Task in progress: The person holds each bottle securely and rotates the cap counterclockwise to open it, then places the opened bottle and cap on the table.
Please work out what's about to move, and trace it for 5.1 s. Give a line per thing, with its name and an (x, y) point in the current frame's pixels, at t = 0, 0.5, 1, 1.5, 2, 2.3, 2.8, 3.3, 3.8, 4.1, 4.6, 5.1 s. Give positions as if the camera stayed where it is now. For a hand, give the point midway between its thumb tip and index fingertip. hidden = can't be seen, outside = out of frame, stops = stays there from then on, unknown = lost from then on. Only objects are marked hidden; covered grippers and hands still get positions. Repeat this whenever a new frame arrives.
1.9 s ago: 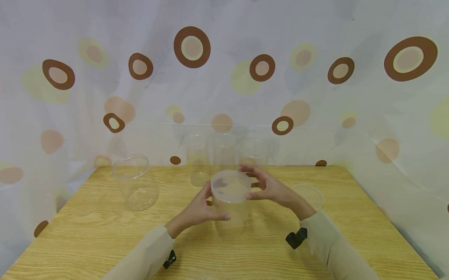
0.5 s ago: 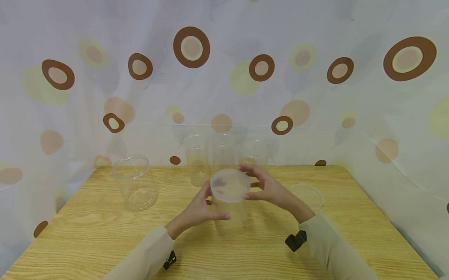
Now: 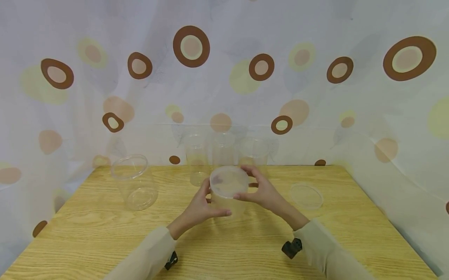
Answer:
short clear plastic jar: (229, 201) (230, 207) (231, 208) (227, 205) (208, 199) (196, 196) (189, 194) (185, 195) (184, 194) stops
wide frosted plastic lid: (229, 181) (231, 187) (232, 186) (241, 173) (259, 171) (269, 175) (277, 182) (279, 189) (274, 192) (272, 194) (275, 199) (277, 202)
left hand: (230, 191) (231, 195) (232, 195) (229, 194) (209, 190) (198, 188) (190, 188) (188, 189) (187, 189) (186, 191) stops
right hand: (241, 179) (243, 181) (244, 180) (252, 170) (269, 169) (277, 171) (280, 178) (279, 185) (273, 187) (270, 188) (269, 196) (270, 199)

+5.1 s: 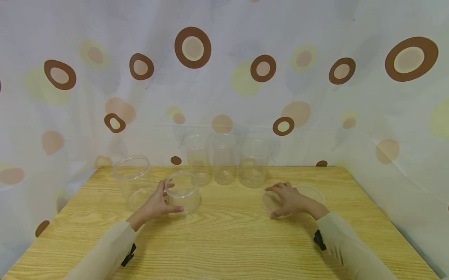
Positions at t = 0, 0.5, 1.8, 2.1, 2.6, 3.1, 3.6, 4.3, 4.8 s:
left hand: (184, 190) (185, 183) (195, 158) (196, 156) (198, 155) (200, 155) stops
right hand: (271, 200) (270, 189) (238, 146) (228, 141) (216, 137) (209, 139) stops

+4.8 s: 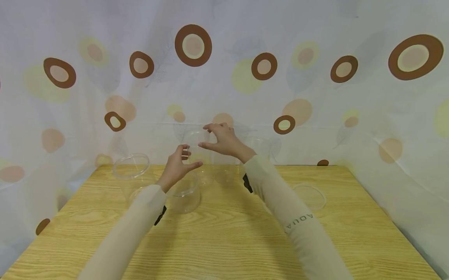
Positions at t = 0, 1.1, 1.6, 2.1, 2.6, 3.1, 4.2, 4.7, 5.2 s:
tall clear plastic bottle: (201, 159) (218, 172) (228, 181) (231, 186) (231, 188) (232, 189) (232, 192) stops
small clear bottle cap: (199, 136) (218, 146) (229, 155) (233, 158) stops
left hand: (203, 153) (218, 163) (228, 171) (232, 175) (233, 179) (236, 182) (236, 185) stops
right hand: (207, 136) (224, 145) (234, 154) (237, 158) (238, 157) (239, 156) stops

